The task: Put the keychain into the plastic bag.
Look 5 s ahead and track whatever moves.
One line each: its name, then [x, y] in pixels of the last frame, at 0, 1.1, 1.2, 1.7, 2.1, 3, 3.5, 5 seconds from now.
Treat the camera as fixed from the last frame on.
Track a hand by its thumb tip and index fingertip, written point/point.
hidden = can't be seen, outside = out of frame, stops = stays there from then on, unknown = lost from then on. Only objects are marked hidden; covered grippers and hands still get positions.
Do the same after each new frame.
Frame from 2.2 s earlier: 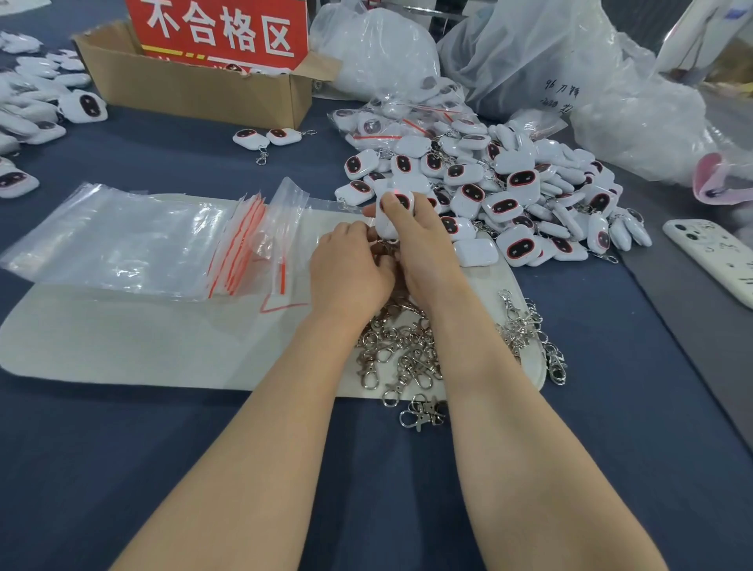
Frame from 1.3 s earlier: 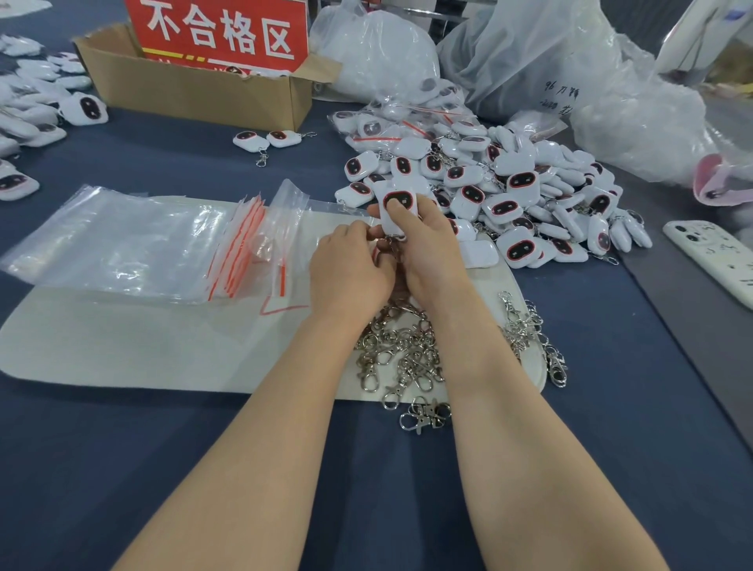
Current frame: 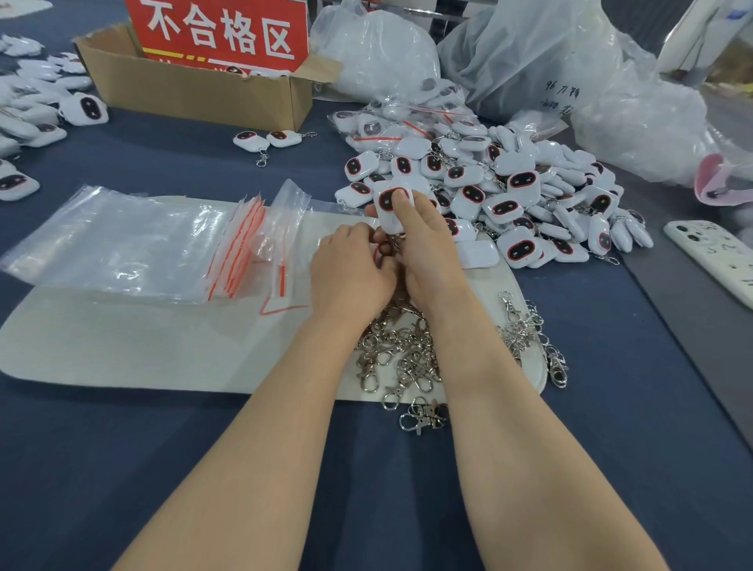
white keychain fob with clasp: [394, 208] [398, 209] [396, 209] [392, 209] [395, 207] [415, 195] [402, 214] [391, 212]
left hand: [383, 255]/[375, 244] [384, 253]/[374, 245] [384, 255]/[373, 246] [384, 253]/[373, 246] [383, 255]/[378, 237] [377, 239]/[358, 243] [381, 250]/[357, 241] [364, 246]/[350, 245]
right hand: [393, 192]/[379, 200] [382, 199]/[381, 202] [378, 199]/[378, 203] [390, 198]/[374, 201] [383, 220]/[373, 200] [414, 193]/[408, 190] [390, 207]/[390, 211] [378, 221]/[373, 202]

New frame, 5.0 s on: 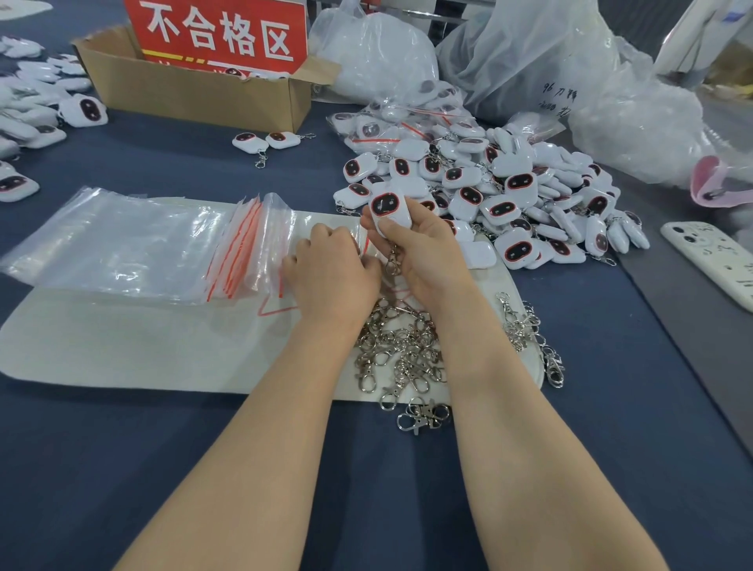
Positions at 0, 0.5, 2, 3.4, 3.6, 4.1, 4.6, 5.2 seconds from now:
clear zip bag with red seal: [314, 247] [316, 249] [339, 204] [335, 194] [331, 240] [320, 250] stops
white keychain fob with clasp: [389, 213] [388, 181] hidden [350, 190] [287, 258] [275, 258] stops
white keychain fob with clasp: [458, 232] [458, 232] [458, 232] hidden hidden [449, 229] [438, 228] [413, 205]
left hand: [363, 247]/[349, 246] [369, 242]/[361, 247] [348, 182]/[349, 189] [313, 213]/[334, 164] [410, 273]/[395, 216] [382, 248]/[380, 223] [376, 246]/[393, 204] [379, 244]/[363, 200]
right hand: [376, 222]/[371, 204] [377, 184]/[389, 184] [366, 183]/[349, 162] [389, 198]/[388, 202] [406, 226]/[415, 244] [437, 243]/[465, 233] [422, 238]/[456, 210] [405, 188]/[399, 195]

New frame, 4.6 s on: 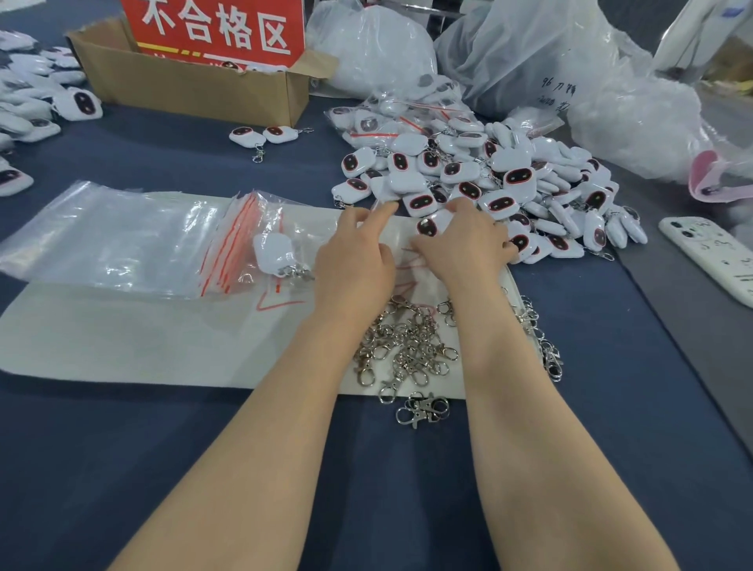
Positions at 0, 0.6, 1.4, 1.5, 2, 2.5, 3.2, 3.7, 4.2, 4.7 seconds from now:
white keychain fob with clasp: [437, 223] [411, 200] [400, 211] [400, 212] [406, 209] [402, 206] [399, 210] [407, 207] [413, 195] [371, 186]
left hand: [374, 241]/[391, 198] [377, 238]/[361, 194] [378, 235]/[366, 199] [378, 237]/[368, 202] [380, 234]/[367, 200] [377, 233]/[370, 200] [376, 233]/[367, 198] [379, 235]/[371, 201] [392, 240]/[374, 212] [384, 248]/[378, 256]
right hand: [420, 233]/[454, 205] [404, 183]/[397, 190] [397, 200]/[383, 204] [401, 202]/[381, 202] [409, 204]/[397, 198] [388, 208]/[385, 194] [398, 195]/[384, 194] [405, 199]/[394, 194] [405, 199]/[405, 183] [363, 183]/[366, 183]

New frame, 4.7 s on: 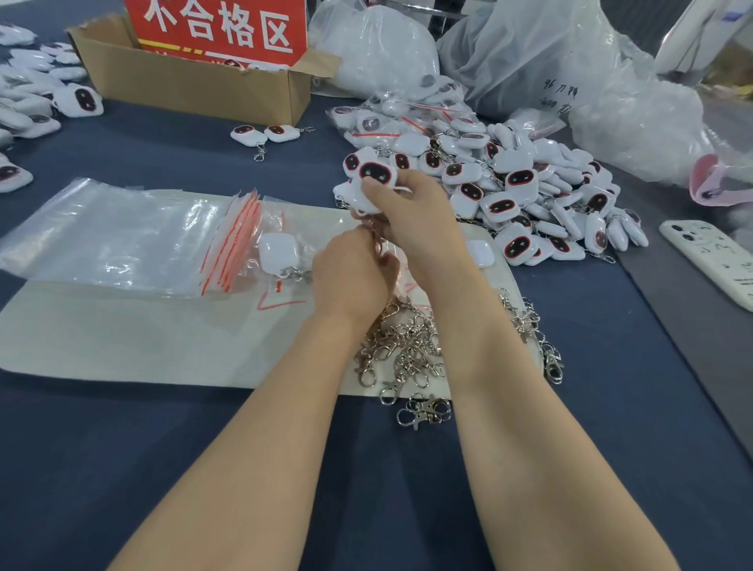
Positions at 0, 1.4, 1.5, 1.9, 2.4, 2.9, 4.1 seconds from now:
clear zip bag with red seal: [319, 244] [335, 211] [341, 207] [373, 200] [332, 250] [347, 257] [335, 254]
white keychain fob with clasp: [278, 253] [282, 257] [283, 256] [311, 250] [284, 256] [287, 255] [279, 256]
white keychain fob with clasp: [373, 186] hidden hidden hidden hidden [326, 257] [318, 255]
white keychain fob with clasp: [479, 253] hidden hidden hidden hidden [419, 172] [426, 211]
left hand: [386, 249]/[379, 256] [357, 163]/[365, 153] [352, 154]/[359, 145] [398, 178]/[375, 155] [380, 244]/[368, 253] [413, 204]/[423, 213] [422, 258]/[406, 239]
right hand: [365, 183]/[369, 183] [377, 173]/[399, 194] [382, 169]/[403, 184] [406, 155]/[414, 166] [446, 250]/[448, 233] [439, 156]/[423, 168] [409, 204]/[411, 211]

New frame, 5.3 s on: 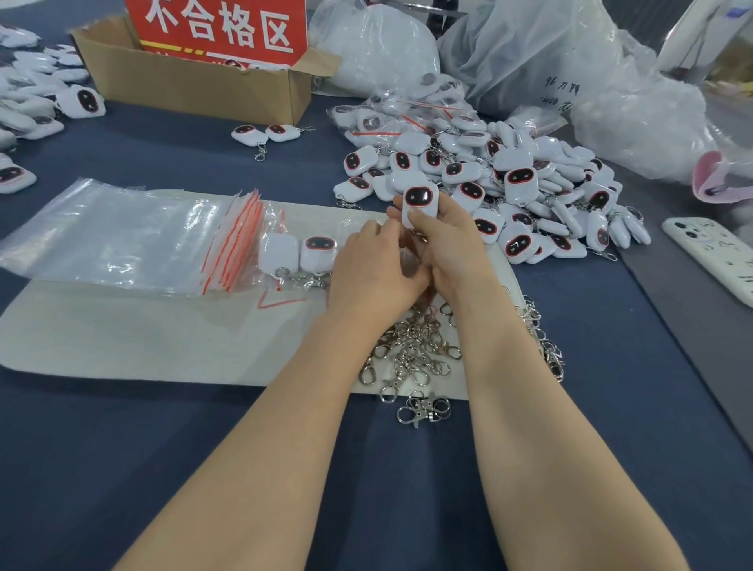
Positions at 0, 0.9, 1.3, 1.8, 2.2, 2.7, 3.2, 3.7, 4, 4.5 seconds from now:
clear zip bag with red seal: [333, 251] [336, 253] [333, 242] [335, 252] [338, 252] [333, 256] [334, 254] [338, 249] [335, 233] [348, 252]
white keychain fob with clasp: [420, 206] [447, 192] [421, 242] [433, 250] [429, 252] [449, 199] [411, 210] [388, 223] [374, 231] [352, 243]
left hand: [427, 262]/[404, 242] [395, 234]/[394, 243] [385, 214]/[385, 217] [419, 236]/[399, 231] [403, 241]/[396, 226] [383, 240]/[400, 214] [421, 241]/[394, 238] [423, 216]/[411, 199] [392, 185]/[388, 154] [423, 251]/[414, 236]
right hand: [410, 215]/[402, 194] [450, 177]/[445, 186] [398, 214]/[397, 226] [395, 224]/[408, 235] [397, 219]/[410, 241] [453, 178]/[438, 182] [409, 200]/[420, 178] [406, 176]/[387, 221] [406, 142]/[370, 213] [459, 230]/[458, 214]

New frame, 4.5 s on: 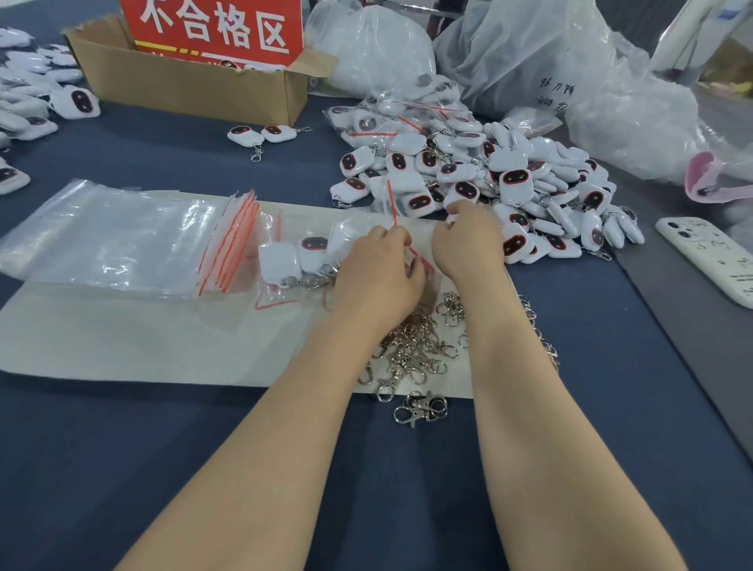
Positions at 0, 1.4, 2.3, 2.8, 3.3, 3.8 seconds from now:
white keychain fob with clasp: [345, 240] [334, 236] stops
white keychain fob with clasp: hidden [424, 207] [421, 206] [416, 172] [404, 201] hidden
left hand: [415, 248]/[406, 233] [405, 242]/[396, 242] [405, 245]/[402, 244] [403, 249]/[397, 240] [405, 243]/[391, 233] [411, 226]/[400, 204]
right hand: [452, 227]/[451, 211] [405, 205]/[406, 200] [413, 217]/[401, 203] [410, 180]/[412, 165] [394, 205]/[397, 197] [405, 207]/[400, 194]

